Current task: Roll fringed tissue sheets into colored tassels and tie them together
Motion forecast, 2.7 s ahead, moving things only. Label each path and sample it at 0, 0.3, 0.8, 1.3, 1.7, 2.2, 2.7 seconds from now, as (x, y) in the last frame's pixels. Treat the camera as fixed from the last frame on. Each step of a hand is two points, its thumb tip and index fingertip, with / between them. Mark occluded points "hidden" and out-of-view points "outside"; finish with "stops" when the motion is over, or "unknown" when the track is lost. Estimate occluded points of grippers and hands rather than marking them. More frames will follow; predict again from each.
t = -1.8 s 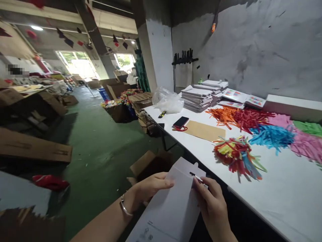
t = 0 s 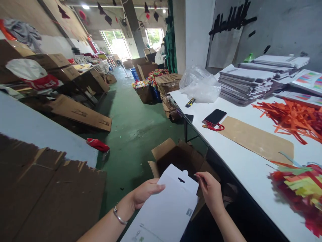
white printed cardboard packaging box: (164, 214) (180, 182) (178, 216) (185, 215) (185, 211) (206, 216) outside
left hand: (166, 187)/(173, 188) (180, 197)/(184, 180) (182, 187)/(186, 181) (186, 194)/(197, 189) (182, 184)/(189, 179) (189, 188)/(185, 167) outside
right hand: (198, 175)/(193, 175) (184, 198)/(183, 180) (211, 198)/(222, 183) (206, 195)/(201, 189) (215, 192)/(212, 194) (229, 225)/(220, 205) unknown

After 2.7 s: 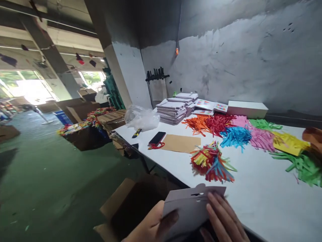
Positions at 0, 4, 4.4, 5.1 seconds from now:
white printed cardboard packaging box: (191, 214) outside outside outside
left hand: (179, 212)/(188, 204) outside/(238, 232) outside/(250, 240) unknown
right hand: (205, 223)/(199, 210) outside outside outside

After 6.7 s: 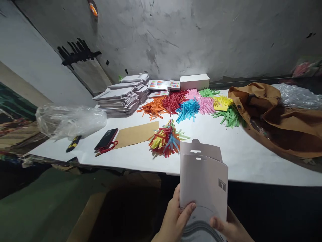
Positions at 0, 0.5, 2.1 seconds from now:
white printed cardboard packaging box: (203, 198) (191, 192) (193, 190)
left hand: (192, 200)/(188, 184) (175, 197)/(175, 186) (181, 188)/(180, 183)
right hand: (215, 216)/(202, 197) (222, 191)/(232, 173) (218, 181)/(219, 154)

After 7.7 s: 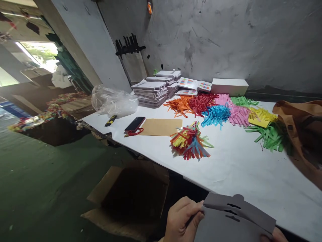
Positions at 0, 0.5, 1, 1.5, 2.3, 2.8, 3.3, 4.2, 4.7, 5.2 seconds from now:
white printed cardboard packaging box: (229, 230) (227, 235) outside (223, 235) (216, 232) (218, 239) (216, 240) (212, 237) stops
left hand: (201, 215)/(207, 208) (203, 213)/(203, 222) (204, 211)/(205, 225) (200, 194)/(199, 211) (204, 188)/(205, 198) (206, 201)/(213, 210) (210, 203)/(219, 197) (213, 189)/(213, 188) (213, 184)/(212, 189) (213, 185)/(212, 190)

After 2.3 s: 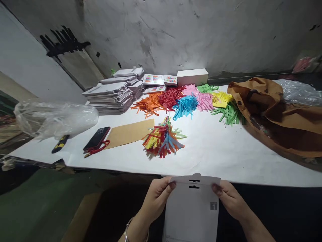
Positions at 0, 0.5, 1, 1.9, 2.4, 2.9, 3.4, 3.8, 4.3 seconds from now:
white printed cardboard packaging box: (191, 218) (192, 225) (192, 225) (190, 224) (190, 223) (189, 223) (189, 226) (189, 224) (189, 222)
left hand: (175, 182)/(180, 191) (178, 195)/(186, 200) (184, 194)/(191, 184) (185, 180)/(188, 178) (185, 175)/(187, 179) (186, 175)/(187, 179) (191, 178)/(192, 182) (189, 176)/(190, 181) (191, 176)/(192, 178)
right hand: (212, 184)/(199, 185) (210, 194)/(201, 196) (200, 193)/(193, 186) (202, 189)/(195, 184) (202, 184)/(192, 176) (201, 183)/(193, 177) (198, 187)/(201, 184) (203, 187)/(193, 178) (200, 185)/(196, 181)

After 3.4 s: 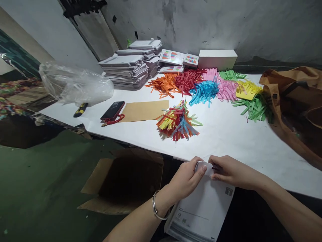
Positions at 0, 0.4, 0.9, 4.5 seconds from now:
white printed cardboard packaging box: (200, 207) (199, 205) (200, 203) (190, 204)
right hand: (211, 175)/(216, 172) (217, 175)/(206, 165) (214, 173)/(209, 169) (233, 192)/(236, 196)

